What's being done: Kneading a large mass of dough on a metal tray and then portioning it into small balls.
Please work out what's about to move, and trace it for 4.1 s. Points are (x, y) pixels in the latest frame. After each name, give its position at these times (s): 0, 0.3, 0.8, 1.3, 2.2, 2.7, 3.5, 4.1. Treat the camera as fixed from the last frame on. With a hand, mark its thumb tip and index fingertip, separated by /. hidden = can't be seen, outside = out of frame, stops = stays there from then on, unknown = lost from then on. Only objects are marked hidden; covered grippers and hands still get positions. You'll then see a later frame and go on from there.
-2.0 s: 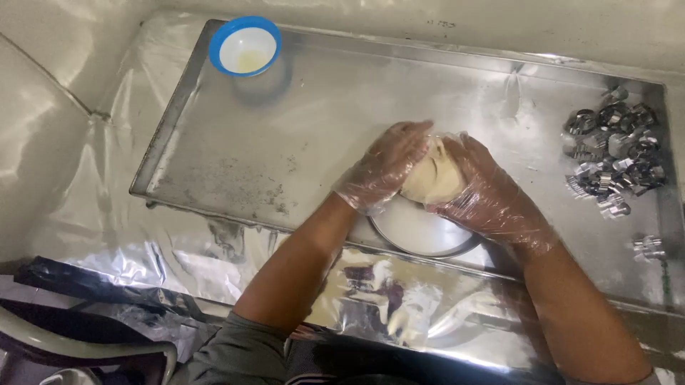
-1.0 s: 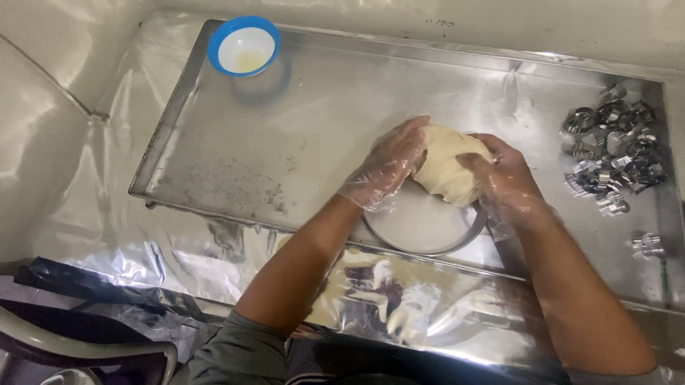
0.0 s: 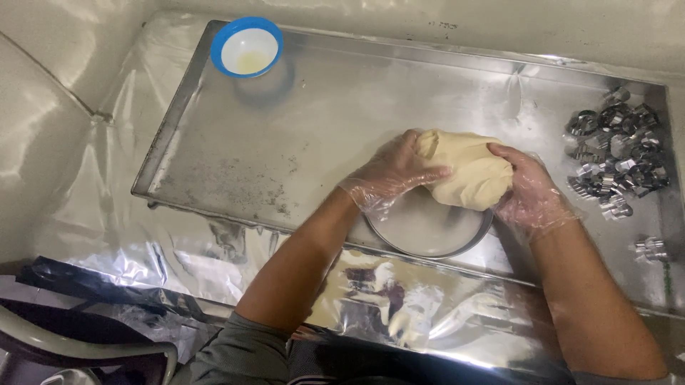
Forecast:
pale dough mass: (464, 169) (464, 174) (448, 173) (428, 164) (393, 150) (416, 162) (421, 164) (426, 168)
round steel plate: (428, 199) (428, 199) (422, 182) (418, 178) (410, 180) stops
left hand: (442, 166)/(425, 140) (455, 170)/(424, 137) (429, 162)/(436, 131) (388, 146)/(413, 123) (352, 136)/(375, 115) (428, 163)/(430, 126) (499, 207)/(484, 179) (407, 158)/(419, 134)
right hand: (492, 146)/(474, 154) (483, 141)/(455, 149) (493, 134)/(463, 141) (494, 136)/(462, 146) (461, 144)/(438, 162) (462, 145)/(432, 160) (490, 141)/(451, 134) (427, 179)/(448, 140)

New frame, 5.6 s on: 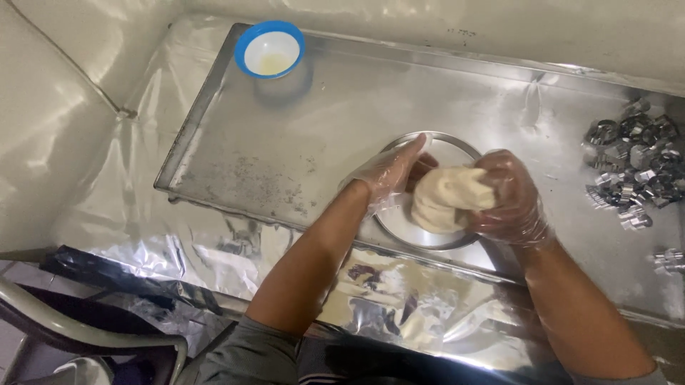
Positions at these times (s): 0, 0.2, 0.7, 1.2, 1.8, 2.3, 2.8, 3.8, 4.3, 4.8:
pale dough mass: (447, 197) (455, 194) (476, 197) (448, 166) (418, 151) (414, 161) (423, 164) (426, 180) (442, 182) (477, 191)
left hand: (420, 129)/(438, 165) (421, 130)/(434, 164) (431, 136)/(433, 175) (421, 123)/(449, 149) (368, 104)/(414, 125) (424, 131)/(418, 122) (416, 151)/(412, 126) (418, 159)/(435, 133) (408, 115)/(433, 139) (416, 122)/(418, 164)
right hand: (449, 148)/(474, 137) (445, 151)/(467, 138) (438, 163)/(458, 146) (464, 135)/(476, 115) (440, 168)/(435, 102) (376, 203)/(429, 142) (470, 136)/(471, 117) (420, 152)/(433, 177) (456, 167)/(452, 178) (507, 179)/(501, 165)

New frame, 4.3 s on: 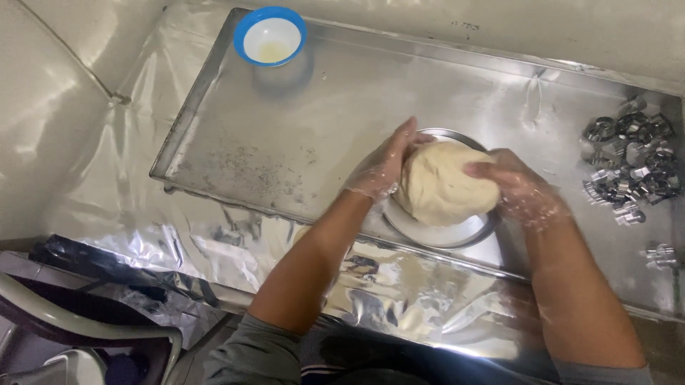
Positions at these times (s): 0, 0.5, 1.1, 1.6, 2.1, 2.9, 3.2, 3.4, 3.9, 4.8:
pale dough mass: (447, 183) (481, 192) (491, 160) (448, 173) (454, 185) (453, 181) (463, 178) (463, 176) (460, 174) (440, 169)
left hand: (418, 115)/(439, 139) (426, 122)/(425, 164) (412, 113)/(449, 147) (441, 150)/(453, 129) (440, 168)/(440, 143) (444, 157)/(458, 138) (448, 176)/(456, 140) (450, 176)/(458, 138) (458, 186)/(465, 157) (401, 130)/(404, 86)
right hand: (462, 168)/(456, 178) (512, 182)/(506, 167) (506, 133)/(498, 133) (447, 142)/(453, 147) (474, 155)/(490, 120) (449, 208)/(462, 151) (478, 174)/(464, 153) (491, 160)/(461, 151) (473, 145)/(463, 151) (403, 180)/(412, 170)

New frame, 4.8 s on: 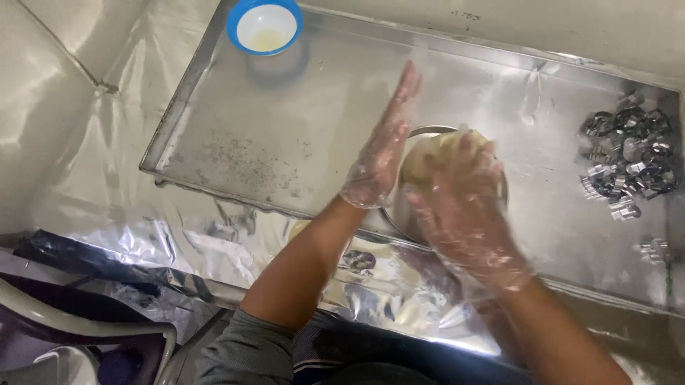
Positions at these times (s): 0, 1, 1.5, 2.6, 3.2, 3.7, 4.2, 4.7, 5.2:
left hand: (405, 126)/(408, 79) (510, 246)/(499, 178) (487, 214)/(499, 197) (517, 221)/(500, 176) (483, 187)/(475, 154) (382, 83)/(309, 53) (404, 96)/(344, 50) (407, 109)/(386, 59) (423, 129)/(420, 83)
right hand: (406, 177)/(415, 167) outside/(649, 58) (682, 156)/(647, 64) (479, 109)/(553, 58) (510, 97)/(511, 91) (374, 190)/(398, 157) (384, 179)/(380, 181) (379, 199)/(365, 204) (367, 219)/(364, 212)

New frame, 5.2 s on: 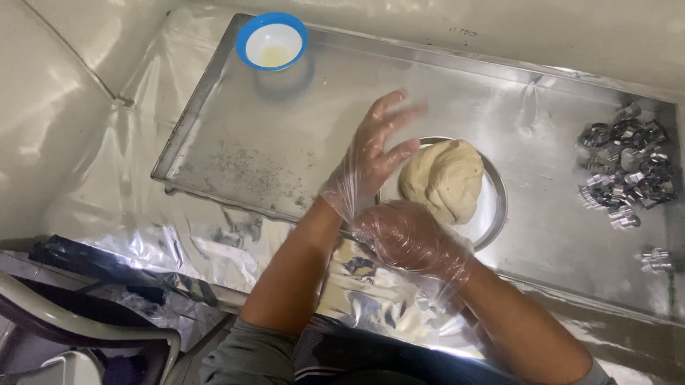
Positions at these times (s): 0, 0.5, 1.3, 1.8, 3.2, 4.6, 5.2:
pale dough mass: (441, 180) (446, 177) (447, 186) (446, 198) (443, 216) (540, 185) (456, 177)
left hand: (418, 141)/(415, 98) (420, 130)/(433, 131) (448, 160)/(439, 157) (454, 203)/(446, 154) (434, 133)/(457, 135) (440, 143)/(462, 184) (457, 160)/(456, 143)
right hand: (367, 228)/(363, 221) (507, 130)/(489, 152) (445, 193)/(455, 170) (469, 190)/(455, 187) (455, 228)/(433, 193) (572, 175)/(568, 151) (467, 189)/(445, 143)

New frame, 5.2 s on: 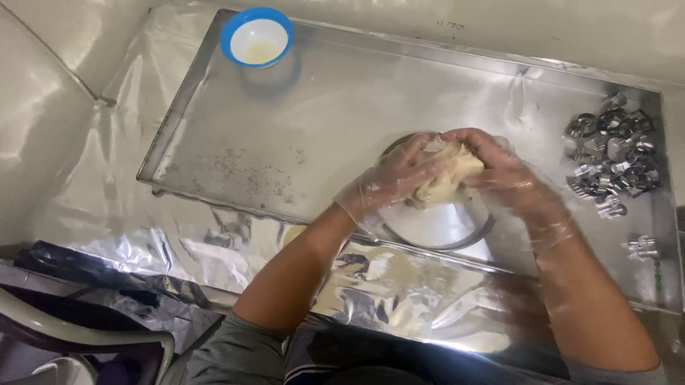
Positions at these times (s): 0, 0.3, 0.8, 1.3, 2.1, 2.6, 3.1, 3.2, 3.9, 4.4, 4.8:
pale dough mass: (444, 173) (430, 178) (419, 185) (445, 177) (442, 181) (432, 183) (417, 180) (417, 177) (441, 180) (450, 178) (467, 179)
left hand: (446, 157)/(445, 139) (400, 170)/(425, 124) (426, 159)/(429, 130) (437, 168)/(438, 138) (430, 169)/(441, 138) (420, 160)/(442, 131) (399, 131)/(428, 120) (403, 133)/(432, 121) (402, 156)/(410, 131) (385, 167)/(399, 132) (385, 163)/(397, 131)
right hand: (454, 186)/(433, 140) (439, 149)/(432, 135) (424, 142)/(433, 149) (485, 134)/(481, 143) (428, 154)/(434, 146) (453, 162)/(457, 143) (380, 201)/(429, 139) (379, 198)/(432, 142) (437, 167)/(437, 155) (477, 164)/(473, 146) (521, 170)/(504, 151)

